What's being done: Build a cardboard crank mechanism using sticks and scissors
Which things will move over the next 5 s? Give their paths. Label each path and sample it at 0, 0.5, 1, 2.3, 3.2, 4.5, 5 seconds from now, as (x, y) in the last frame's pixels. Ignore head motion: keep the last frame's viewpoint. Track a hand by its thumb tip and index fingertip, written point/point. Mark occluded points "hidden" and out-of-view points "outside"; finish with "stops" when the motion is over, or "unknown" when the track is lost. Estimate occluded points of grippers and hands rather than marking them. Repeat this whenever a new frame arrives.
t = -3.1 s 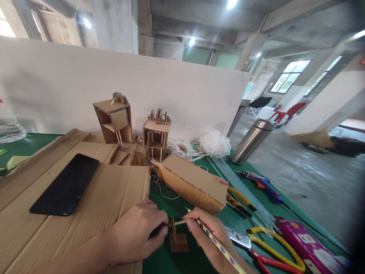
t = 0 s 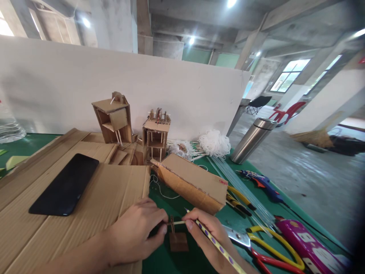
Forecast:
left hand: (162, 225)/(163, 232) (162, 225)/(162, 232) (161, 225)/(163, 231) (165, 148)/(164, 153) (158, 179)/(156, 183) (155, 162)/(149, 147) (156, 164)/(153, 152)

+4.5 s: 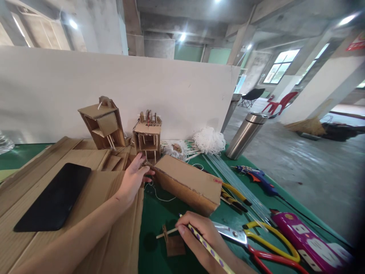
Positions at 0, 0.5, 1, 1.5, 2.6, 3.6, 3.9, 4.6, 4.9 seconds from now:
left hand: (148, 166)/(142, 151) (149, 168)/(146, 156) (151, 166)/(145, 153) (151, 168)/(146, 153) (141, 160)/(137, 172) (150, 176)/(158, 177) (149, 177)/(160, 183) (141, 143)/(138, 138) (142, 138)/(135, 137)

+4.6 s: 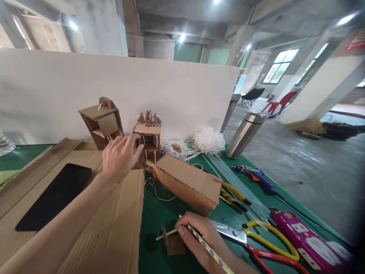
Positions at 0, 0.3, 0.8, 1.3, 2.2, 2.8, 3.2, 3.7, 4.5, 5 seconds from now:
yellow pencil with purple dots: (205, 245) (205, 246) (207, 246) (206, 246) (206, 247) (208, 247) (208, 248) (202, 247) (213, 251) (242, 239)
wooden stick with cardboard discs: (165, 234) (166, 236) (167, 234) (166, 234) (166, 234) (167, 234) (167, 235) (166, 233) (181, 200) (182, 200)
left hand: (141, 144)/(138, 139) (142, 139)/(135, 138) (137, 139)/(135, 142) (144, 167)/(145, 170) (140, 171)/(138, 175) (147, 171)/(146, 177) (155, 182)/(154, 173) (163, 180)/(163, 175) (188, 214)/(197, 212) (186, 226)/(197, 211)
right hand: (178, 227)/(177, 238) (179, 228)/(177, 237) (179, 227)/(178, 237) (179, 226)/(179, 238) (179, 227)/(178, 236) (179, 227)/(178, 236) (180, 227)/(178, 236) (179, 228)/(174, 231) (182, 227)/(179, 237) (190, 216)/(187, 234)

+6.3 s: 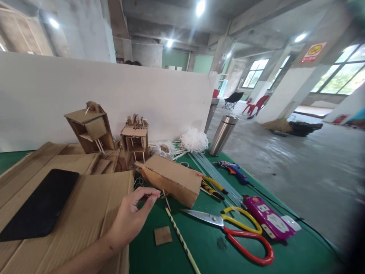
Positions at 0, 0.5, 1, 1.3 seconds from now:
left hand: (155, 195)/(160, 195) (157, 196)/(162, 196) (156, 196)/(156, 194) (158, 199)/(152, 190)

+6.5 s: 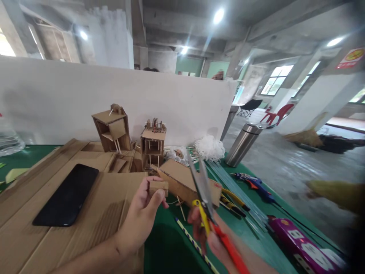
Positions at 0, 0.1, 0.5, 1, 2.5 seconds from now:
small cardboard square: (159, 188) (153, 181) (157, 184) (158, 187) (156, 188)
scissors with red and yellow handles: (208, 209) (188, 203) (181, 206) hidden (181, 214)
left hand: (163, 187)/(160, 182) (160, 182)/(156, 181) (165, 186)/(158, 189) (164, 188)/(153, 197) (160, 187)/(154, 193)
right hand: (206, 231)/(191, 222) (184, 218)/(176, 217) (184, 222)/(172, 228) unknown

